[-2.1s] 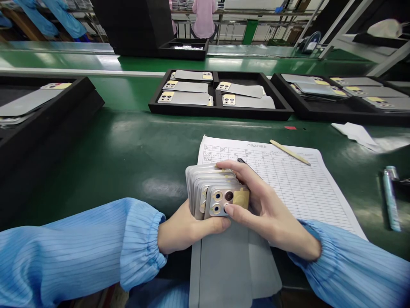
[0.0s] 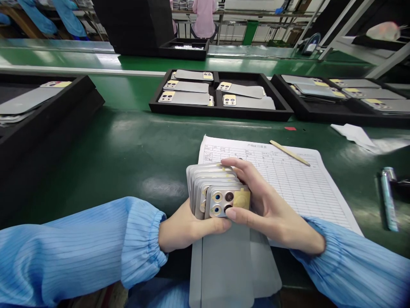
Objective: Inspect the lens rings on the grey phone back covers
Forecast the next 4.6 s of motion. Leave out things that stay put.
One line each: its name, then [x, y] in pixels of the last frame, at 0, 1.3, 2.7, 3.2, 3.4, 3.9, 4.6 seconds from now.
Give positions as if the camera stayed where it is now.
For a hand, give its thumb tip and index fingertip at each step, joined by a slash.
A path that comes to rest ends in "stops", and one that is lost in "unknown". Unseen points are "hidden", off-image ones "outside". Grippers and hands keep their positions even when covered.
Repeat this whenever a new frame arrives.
left hand: [236, 220]/[240, 181] [235, 223]/[237, 173] [235, 223]/[240, 181] [235, 224]/[240, 182] [235, 226]/[241, 182] [229, 226]/[242, 193] [227, 226]/[242, 193]

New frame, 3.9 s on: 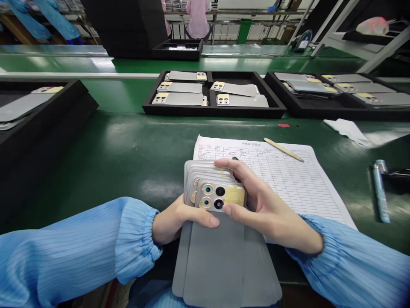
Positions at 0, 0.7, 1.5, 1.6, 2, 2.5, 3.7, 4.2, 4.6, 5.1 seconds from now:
stack of grey phone back covers: [215, 234] [214, 234] [215, 234] [214, 234] [214, 236] [215, 235] [191, 221] [197, 224] [199, 222] [201, 224]
grey phone back cover: [216, 242] [215, 242] [217, 243] [217, 243] [217, 245] [217, 244] [258, 180] [243, 232] [243, 232] [240, 221]
grey phone back cover: hidden hidden hidden hidden hidden hidden [189, 228] [192, 233] [196, 230] [202, 232]
left hand: [221, 225]/[235, 192] [220, 226]/[235, 192] [223, 225]/[236, 188] [223, 225]/[235, 187] [225, 227]/[236, 183] [228, 224]/[236, 181] [199, 196]/[215, 188] [207, 208]/[231, 200] [207, 205]/[228, 191] [212, 204]/[227, 177]
right hand: [225, 206]/[216, 165] [225, 204]/[216, 165] [221, 205]/[217, 168] [219, 203]/[217, 168] [220, 198]/[217, 170] [227, 178]/[221, 160] [259, 140]/[249, 143] [219, 192]/[226, 203] [220, 184]/[231, 209] [215, 190]/[213, 168]

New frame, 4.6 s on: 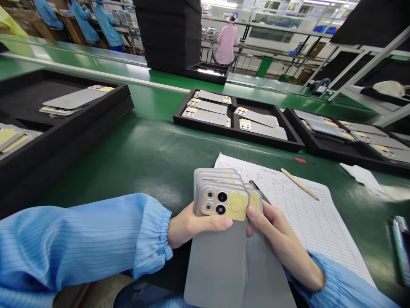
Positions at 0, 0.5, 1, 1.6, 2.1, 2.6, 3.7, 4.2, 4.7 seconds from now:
stack of grey phone back covers: [221, 238] [223, 240] [227, 236] [227, 238] [232, 258] [231, 255] [228, 252] stops
grey phone back cover: [266, 258] [263, 247] [266, 237] [266, 244] hidden hidden hidden hidden hidden
grey phone back cover: [219, 245] [223, 249] [226, 243] [225, 245] [231, 270] [231, 267] [229, 264] stops
left hand: [234, 223]/[252, 214] [238, 223]/[254, 200] [238, 221]/[249, 193] [239, 225]/[252, 188] [252, 247]/[262, 214] [249, 248]/[265, 223] [247, 245]/[254, 236] [246, 243]/[245, 235] [246, 249]/[249, 238]
right hand: [246, 205]/[252, 232] [239, 210]/[237, 187] [242, 213]/[253, 184] [244, 216]/[256, 181] [240, 237]/[234, 191] [237, 232]/[232, 191] [235, 224]/[232, 191] stops

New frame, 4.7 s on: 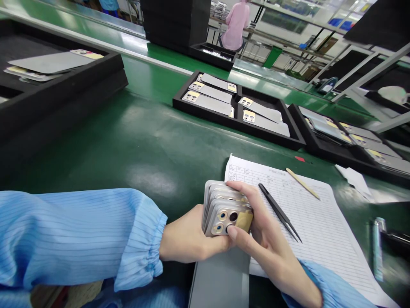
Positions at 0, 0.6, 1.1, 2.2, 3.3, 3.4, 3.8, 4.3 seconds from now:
left hand: [241, 245]/[245, 233] [239, 243]/[250, 231] [242, 246]/[246, 234] [242, 243]/[247, 235] [240, 239]/[249, 232] [239, 239]/[246, 232] [241, 242]/[253, 231] [241, 240]/[255, 232]

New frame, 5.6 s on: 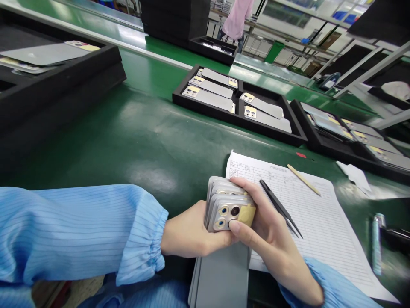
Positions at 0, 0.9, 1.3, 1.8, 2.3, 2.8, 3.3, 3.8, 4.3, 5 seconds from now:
stack of grey phone back covers: [224, 242] [225, 244] [225, 243] [225, 244] [225, 245] [232, 245] stops
left hand: [244, 237]/[252, 228] [244, 240]/[253, 230] [245, 241]/[257, 232] [245, 240]/[257, 226] [245, 242]/[262, 227] [247, 240]/[257, 211] [245, 242]/[252, 215] [246, 240]/[254, 212] [247, 240]/[257, 208] [251, 240]/[263, 214]
right hand: [234, 217]/[233, 181] [236, 220]/[235, 183] [234, 220]/[234, 183] [234, 221]/[234, 182] [235, 220]/[235, 182] [238, 226]/[237, 181] [240, 227]/[240, 181] [242, 226]/[238, 180] [240, 223]/[238, 180] [235, 220]/[237, 181]

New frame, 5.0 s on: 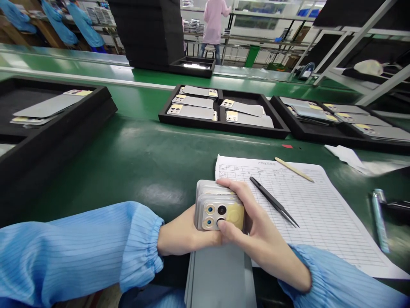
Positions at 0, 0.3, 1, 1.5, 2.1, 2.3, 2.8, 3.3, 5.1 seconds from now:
stack of grey phone back covers: [220, 245] [220, 245] [220, 246] [222, 242] [214, 214] [215, 212] [204, 205] [217, 207] [210, 239]
grey phone back cover: [220, 254] [221, 255] [221, 255] [223, 250] [240, 207] [245, 204] [237, 196] hidden [251, 216]
left hand: [237, 236]/[248, 209] [236, 238]/[250, 211] [232, 243]/[242, 205] [233, 241]/[242, 200] [225, 219]/[230, 190] [226, 216]/[230, 182] [215, 206]/[232, 190] [206, 187]/[227, 190] [216, 214]/[233, 194]
right hand: [223, 220]/[218, 183] [218, 217]/[218, 183] [231, 200]/[219, 184] [241, 192]/[234, 174] [232, 198]/[221, 180] [236, 190]/[226, 175] [232, 185]/[222, 179] unknown

